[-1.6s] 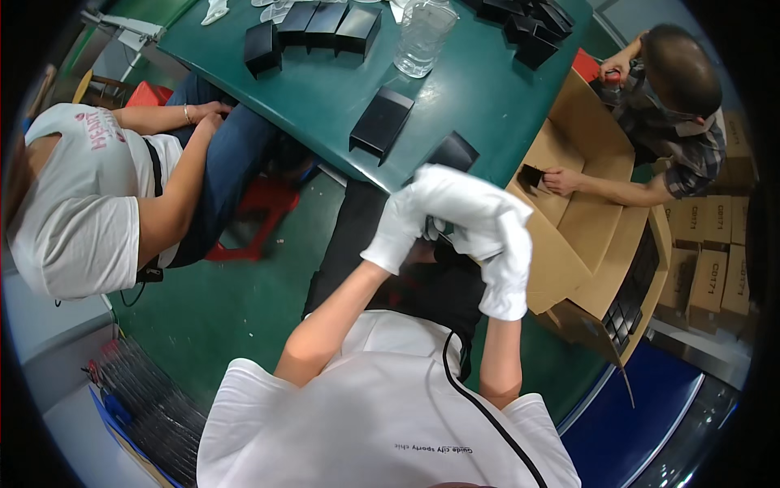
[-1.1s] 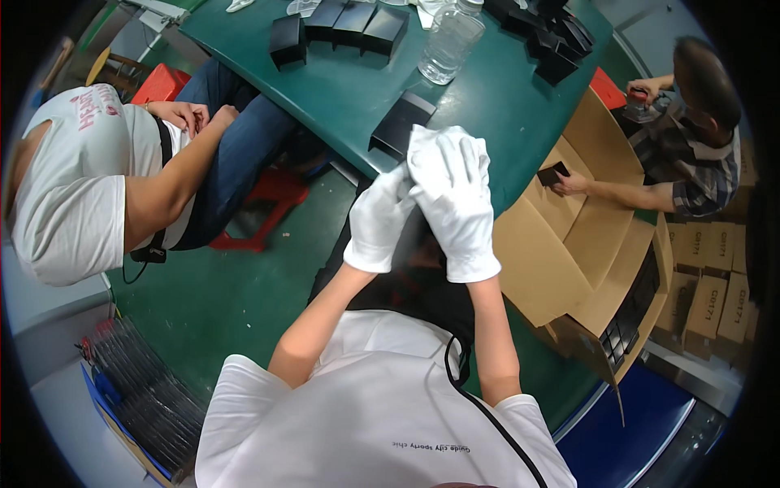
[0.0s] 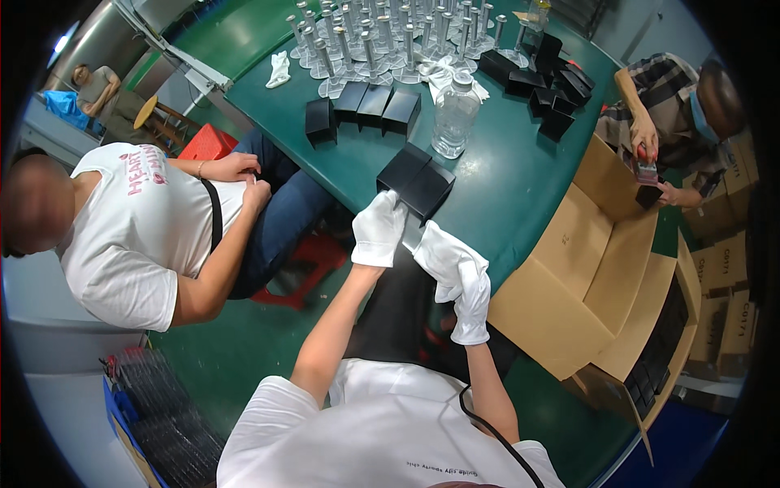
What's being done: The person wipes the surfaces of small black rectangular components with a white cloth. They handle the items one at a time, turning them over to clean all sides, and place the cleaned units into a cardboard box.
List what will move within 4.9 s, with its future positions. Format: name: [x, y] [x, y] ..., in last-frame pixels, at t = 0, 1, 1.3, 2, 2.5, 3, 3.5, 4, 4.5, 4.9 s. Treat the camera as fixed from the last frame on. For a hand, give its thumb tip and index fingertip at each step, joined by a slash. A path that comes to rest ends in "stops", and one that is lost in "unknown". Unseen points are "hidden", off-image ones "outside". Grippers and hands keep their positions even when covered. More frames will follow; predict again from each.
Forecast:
white wiping cloth: [446, 259] [441, 256] [440, 260] [450, 249] [436, 251] [434, 259] [443, 267] [441, 262] [524, 239] [497, 194]
black plastic housing: [403, 171] [388, 156] [377, 149] hidden hidden [372, 145] stops
black plastic housing: [428, 190] [414, 172] [405, 162] hidden hidden [401, 157] stops
black plastic housing: hidden hidden hidden [575, 130] [558, 174] [558, 174] [558, 174] [548, 154] [494, 221] [476, 224]
black plastic housing: hidden hidden hidden hidden [561, 108] [561, 108] [547, 108] [533, 177] [490, 248] [488, 258]
left hand: [404, 204]/[398, 194] [391, 188]/[384, 184] [380, 178]/[371, 173] [544, 88]/[529, 81] [523, 136]/[547, 128] [511, 134]/[531, 118] [538, 104]/[531, 104] [510, 181]/[508, 167] [474, 250]/[472, 243] [473, 256]/[474, 250]
right hand: [464, 268]/[455, 257] [454, 270]/[451, 258] [458, 264]/[445, 255] [442, 257]/[453, 253] [439, 260]/[443, 251] [453, 268]/[439, 259] [456, 286]/[454, 262] [468, 265]/[452, 254] [497, 275]/[510, 255] [484, 203]/[488, 181]

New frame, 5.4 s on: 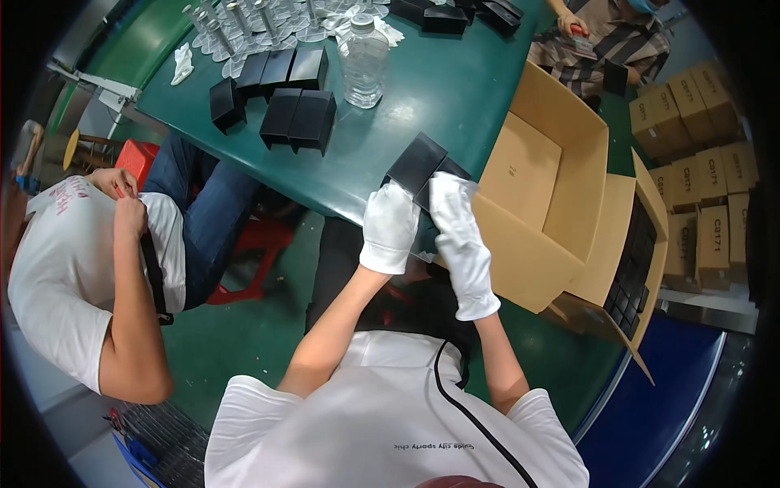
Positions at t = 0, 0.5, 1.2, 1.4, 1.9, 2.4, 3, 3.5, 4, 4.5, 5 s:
white wiping cloth: [451, 205] [427, 182] [436, 188] [432, 189] [430, 190] [396, 279] [432, 259] [474, 168] [372, 291] [503, 221] [416, 211]
black plastic housing: [416, 165] [395, 162] [400, 242] [404, 248] [369, 262] [376, 243] [374, 169] [364, 190] [357, 166] [362, 171] [362, 171]
black plastic housing: [446, 178] [429, 160] [431, 216] [431, 232] [401, 226] [406, 183] [411, 200] [411, 200] [411, 200] [413, 197] [439, 177]
left hand: [411, 199]/[407, 197] [415, 205]/[410, 183] [392, 234]/[394, 215] [380, 232]/[397, 228] [377, 256]/[377, 244] [382, 239]/[379, 235] [366, 197]/[371, 191] [323, 206]/[347, 195] [333, 186]/[345, 199] [411, 221]/[414, 252] [426, 246]/[423, 238]
right hand: [435, 232]/[439, 201] [395, 230]/[404, 201] [439, 232]/[428, 197] [447, 212]/[435, 182] [455, 194]/[426, 193] [397, 257]/[389, 249] [443, 271]/[442, 257] [448, 229]/[463, 190] [373, 301]/[366, 277] [537, 241]/[524, 220] [402, 253]/[394, 232]

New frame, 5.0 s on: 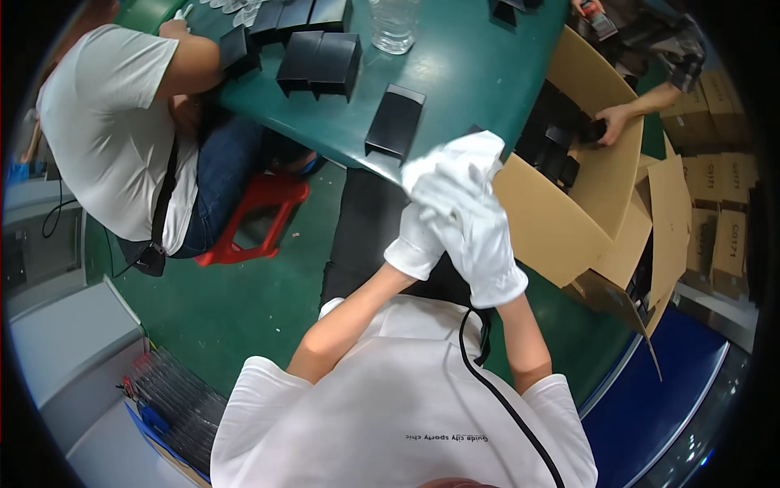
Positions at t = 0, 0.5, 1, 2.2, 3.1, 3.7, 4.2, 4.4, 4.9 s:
white wiping cloth: [456, 166] [480, 224] [443, 176] [422, 155] [430, 154] [415, 150] [425, 165] [419, 153] [413, 151]
black plastic housing: [395, 123] [395, 123] [381, 95] [363, 73] stops
black plastic housing: [477, 134] [428, 132] [418, 113] [399, 88] stops
black plastic housing: [505, 11] [505, 11] [505, 11] [505, 11] [505, 11] [558, 35] [626, 68] stops
black plastic housing: hidden hidden outside outside outside outside outside outside [492, 17]
left hand: [458, 206]/[455, 197] [385, 185]/[386, 179] [385, 130]/[380, 129] [372, 110]/[362, 106] [503, 21]/[499, 26] [493, 22]/[467, 32] outside outside [473, 40]/[466, 33]
right hand: [438, 210]/[431, 187] [509, 223]/[491, 213] [460, 199]/[467, 184] [430, 156]/[437, 138] [442, 158]/[444, 141] [423, 162]/[441, 140] [450, 157]/[421, 145] [431, 162]/[437, 139] [423, 159]/[444, 142]

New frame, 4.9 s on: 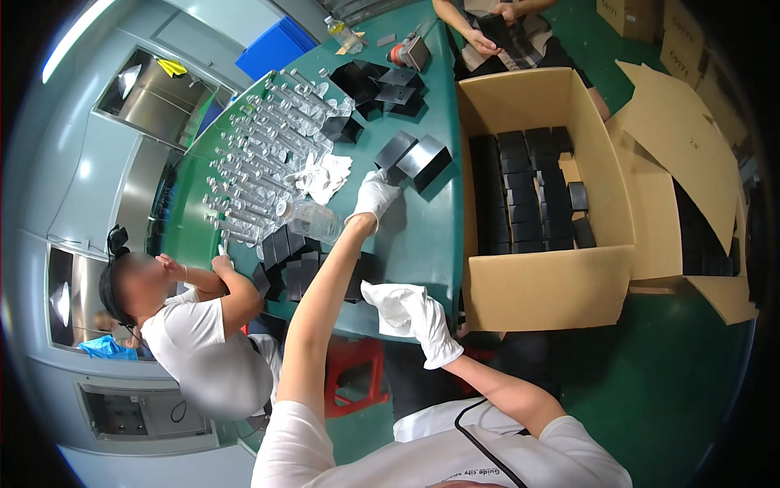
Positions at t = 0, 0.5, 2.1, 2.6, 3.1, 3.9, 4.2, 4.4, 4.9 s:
white wiping cloth: [395, 307] [452, 311] [513, 271] [386, 302] [481, 314] [468, 342] [438, 363] [482, 376] [476, 361]
black plastic housing: [424, 161] [443, 186] [397, 302] [397, 280] [403, 306] [468, 371] [517, 352] [481, 320] [422, 298]
black plastic housing: [395, 152] [424, 169] [405, 279] [390, 273] [394, 296] [475, 404] [503, 383] [444, 313] [377, 300]
left hand: [399, 181]/[393, 178] [426, 189]/[423, 182] [425, 297]/[419, 281] [423, 288]/[406, 274] [419, 308]/[411, 286] [470, 395]/[485, 370] [483, 370]/[487, 349] [449, 342]/[446, 325] [422, 320]/[412, 313]
right hand: [408, 307]/[413, 288] [483, 275]/[464, 277] [522, 263]/[514, 249] [382, 335]/[382, 296] [498, 302]/[485, 269] [472, 324]/[455, 334] [449, 360]/[443, 357] [467, 382]/[469, 365] [478, 336]/[463, 337]

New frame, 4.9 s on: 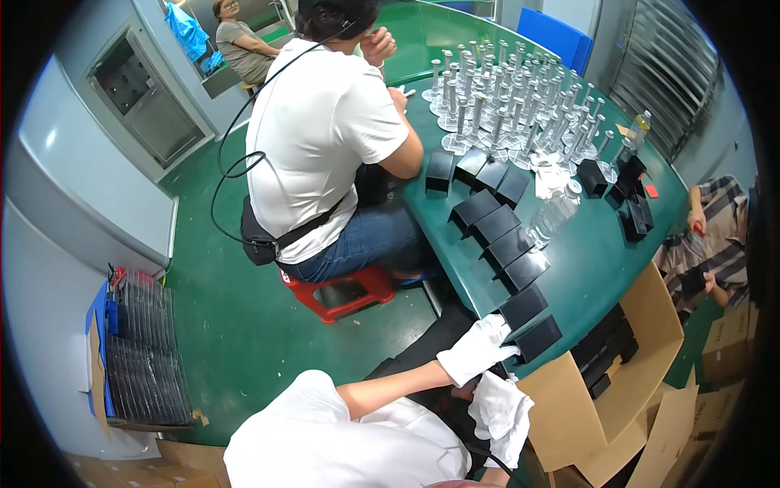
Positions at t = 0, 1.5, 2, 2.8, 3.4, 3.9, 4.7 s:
white wiping cloth: [500, 407] [470, 394] [532, 393] [549, 355] [533, 381] [530, 364] [528, 309]
black plastic housing: [536, 338] [536, 338] [537, 337] [557, 340] [549, 321] [554, 313] [554, 313]
black plastic housing: [522, 306] [539, 296] [534, 298] [534, 298] [534, 298] [534, 298] hidden
black plastic housing: [439, 171] [439, 171] [439, 171] [439, 171] [439, 171] [439, 171] [445, 155]
left hand: [512, 348]/[508, 333] [517, 313]/[518, 313] [506, 351]/[505, 369] [527, 383]/[525, 379] [515, 340]/[519, 336] [470, 282]/[477, 281] [462, 179]/[447, 173]
right hand: [528, 397]/[507, 383] [466, 413]/[475, 398] [554, 413]/[551, 392] [513, 376]/[518, 359] [564, 387]/[549, 372] [557, 367]/[548, 355] [564, 300]/[552, 292]

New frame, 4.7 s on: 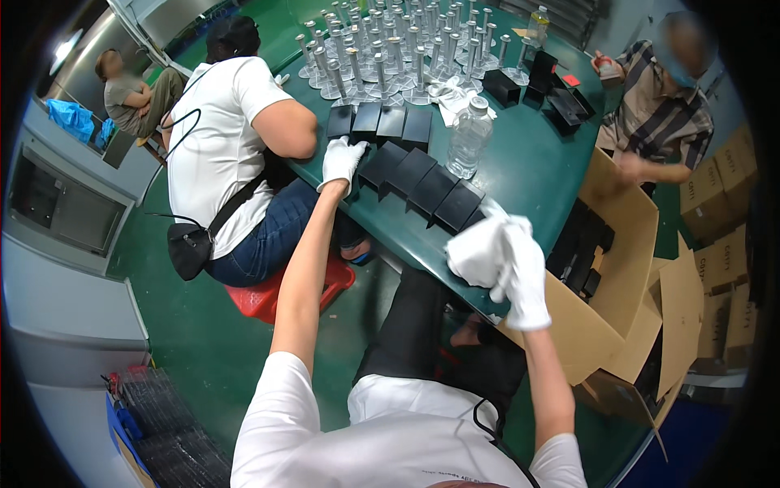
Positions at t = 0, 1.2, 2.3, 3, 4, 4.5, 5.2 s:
white wiping cloth: [478, 249] [451, 254] [450, 262] [498, 267] [509, 268] [501, 266] [494, 271]
black plastic housing: [509, 242] [509, 242] [453, 206] [450, 182] stops
black plastic housing: hidden hidden [433, 190] [435, 167] stops
black plastic housing: [340, 123] [371, 135] [353, 115] [339, 100] stops
black plastic housing: [366, 121] [403, 151] [373, 127] [354, 112] stops
black plastic housing: [391, 123] [436, 169] [394, 141] [371, 125] stops
black plastic housing: [417, 127] [471, 188] [418, 157] [395, 144] stops
black plastic housing: hidden hidden hidden [587, 123] [555, 116] [561, 91] [555, 121]
left hand: [366, 139]/[350, 139] [382, 167]/[378, 163] [357, 152]/[340, 141] [418, 184]/[420, 167] [527, 87]/[531, 94] [542, 71]/[545, 79] [537, 133]/[544, 125]
right hand: [513, 226]/[498, 222] [471, 214]/[452, 209] [455, 231]/[450, 227] [495, 261]/[508, 240] [503, 260]/[512, 249] [496, 263]/[508, 249] [497, 262]/[502, 251]

